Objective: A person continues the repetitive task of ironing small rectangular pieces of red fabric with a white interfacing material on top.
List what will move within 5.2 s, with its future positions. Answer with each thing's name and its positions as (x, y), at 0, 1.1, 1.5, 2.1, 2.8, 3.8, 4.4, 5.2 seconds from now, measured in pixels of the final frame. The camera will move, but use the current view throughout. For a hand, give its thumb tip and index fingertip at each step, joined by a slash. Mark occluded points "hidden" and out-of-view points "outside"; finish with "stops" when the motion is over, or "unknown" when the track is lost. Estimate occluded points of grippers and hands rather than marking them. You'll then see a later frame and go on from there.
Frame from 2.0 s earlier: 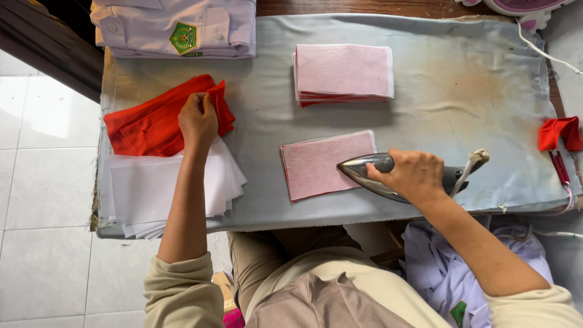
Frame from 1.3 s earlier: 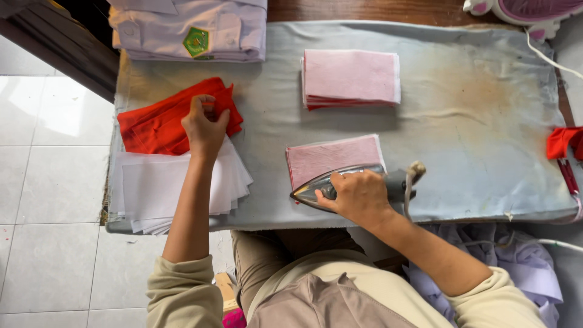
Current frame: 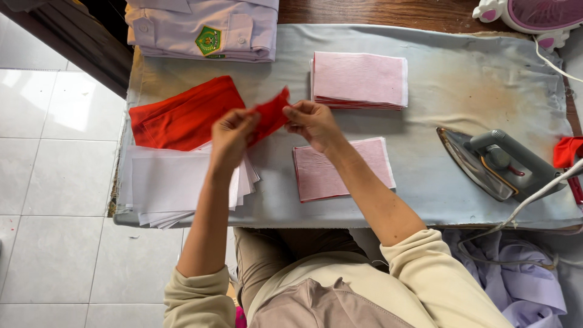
red fabric rectangle: (264, 118) (358, 207) (346, 173) (343, 168) stops
white interfacing sheet: (178, 183) (178, 183) (178, 183) (178, 183) (178, 183) (178, 183) (155, 169) (349, 171)
left hand: (258, 112)/(255, 115) (333, 197)/(338, 187) (317, 153)/(314, 152) (315, 151)/(306, 132) (339, 196)/(340, 181) (244, 193)/(224, 177) (139, 202)/(131, 187) (306, 178)/(302, 181)
right hand: (285, 109)/(289, 111) (386, 194)/(386, 180) (384, 163)/(382, 144) (385, 146)/(398, 129) (390, 188)/(394, 182) (344, 210)/(348, 169) (319, 235)/(320, 191) (383, 164)/(388, 162)

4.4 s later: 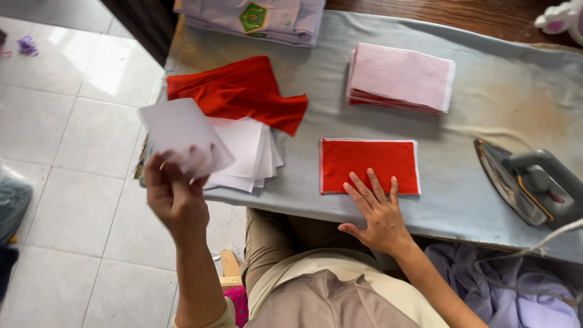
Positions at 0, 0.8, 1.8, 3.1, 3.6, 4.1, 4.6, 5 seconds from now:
grey electric iron: (530, 185) (530, 185) (530, 185) (535, 184) (475, 170) (405, 164) stops
white interfacing sheet: (186, 138) (380, 169) (381, 165) (371, 167) stops
left hand: (169, 166)/(164, 151) (332, 169)/(327, 172) (332, 164)/(321, 155) (356, 181)/(343, 146) (353, 180)/(339, 149) (352, 180)/(337, 149) unknown
right hand: (337, 228)/(344, 185) (414, 167)/(420, 166) (416, 169)/(426, 163) (539, 147)/(570, 163) (447, 135)/(480, 155) (376, 142)/(413, 148) stops

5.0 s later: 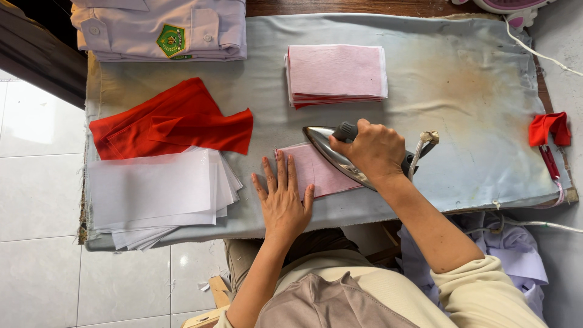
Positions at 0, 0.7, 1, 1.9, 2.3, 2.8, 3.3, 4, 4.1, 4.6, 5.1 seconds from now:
grey electric iron: (359, 155) (377, 152) (394, 153) (336, 166) (336, 167) (342, 173) (352, 187) (313, 175) (312, 175) (313, 174) (355, 212)
right hand: (329, 143)/(364, 141) (345, 133)/(379, 135) (359, 130)/(395, 138) (307, 153)/(344, 151) (307, 153)/(344, 152) (311, 155)/(347, 156) (321, 173)/(357, 171) (281, 161)/(316, 159) (280, 161)/(315, 158) (279, 161)/(316, 159) (327, 201)/(362, 200)

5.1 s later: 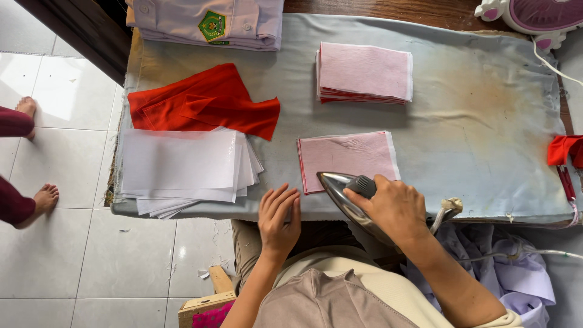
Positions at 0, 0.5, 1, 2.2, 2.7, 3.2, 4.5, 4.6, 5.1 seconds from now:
grey electric iron: (372, 204) (326, 185) (327, 185) (378, 151) (438, 151) (492, 165) stops
red fabric rectangle: (233, 114) (233, 114) (233, 114) (233, 114) (233, 114) (233, 114) (248, 115) (248, 113) (309, 200)
white interfacing sheet: (179, 160) (179, 160) (179, 160) (179, 160) (179, 160) (180, 166) (354, 71) (312, 58) (282, 82)
left hand: (297, 198)/(300, 195) (240, 213)/(245, 208) (238, 212)/(245, 208) (329, 196)/(320, 174) (262, 171)/(252, 161) (203, 162)/(207, 165) (238, 103)/(233, 98) (238, 94)/(235, 92) (327, 185)/(328, 163)
right hand: (345, 191)/(378, 195) (294, 179)/(327, 179) (294, 179)/(326, 180) (352, 156)/(378, 140) (410, 134)/(433, 140) (372, 164)/(396, 123) (355, 114)/(358, 110) (319, 104)/(314, 100) (319, 197)/(300, 175)

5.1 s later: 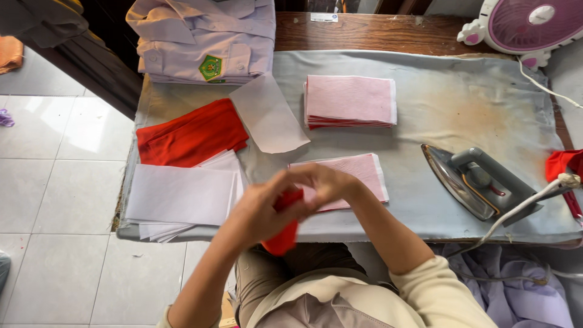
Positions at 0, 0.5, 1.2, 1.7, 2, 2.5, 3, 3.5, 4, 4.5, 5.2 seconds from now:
red fabric rectangle: (283, 221) (339, 248) (362, 245) (355, 232) (347, 181) (346, 179) (344, 178) (338, 179) stops
left hand: (303, 207)/(302, 186) (311, 241)/(316, 246) (345, 261)/(351, 257) (324, 234)/(320, 233) (309, 172)/(305, 177) (301, 168)/(297, 167) (293, 178)/(285, 164) (339, 201)/(328, 180) (317, 196)/(311, 171) (299, 166)/(297, 146) (272, 134)/(275, 119)
right hand: (295, 219)/(278, 198) (389, 244)/(409, 236) (389, 240)/(381, 244) (387, 232)/(381, 224) (375, 168)/(374, 171) (375, 165)/(377, 166) (372, 183)/(385, 171) (343, 195)/(342, 170) (341, 198)/(340, 173) (335, 204)/(332, 173) (310, 221)/(302, 194)

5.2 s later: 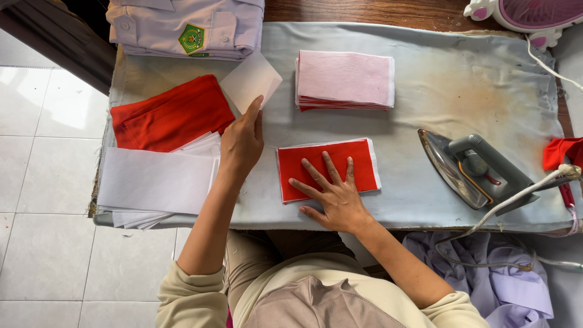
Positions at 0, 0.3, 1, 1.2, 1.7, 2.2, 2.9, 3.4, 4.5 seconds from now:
white interfacing sheet: (251, 87) (302, 130) (332, 168) stops
left hand: (258, 115)/(262, 98) (273, 137)/(277, 119) (293, 168)/(286, 162) (289, 171)/(283, 172) (288, 174)/(284, 173) (287, 177)/(282, 172) (285, 178)/(281, 172) (333, 184)/(324, 153) (320, 181)/(308, 148)
right hand: (299, 209)/(291, 181) (365, 180)/(366, 135) (358, 149)/(364, 127) (367, 176)/(376, 129) (373, 170)/(383, 139) (371, 169)/(387, 142) (368, 170)/(387, 143) (367, 171)/(387, 143) (444, 128)/(471, 141)

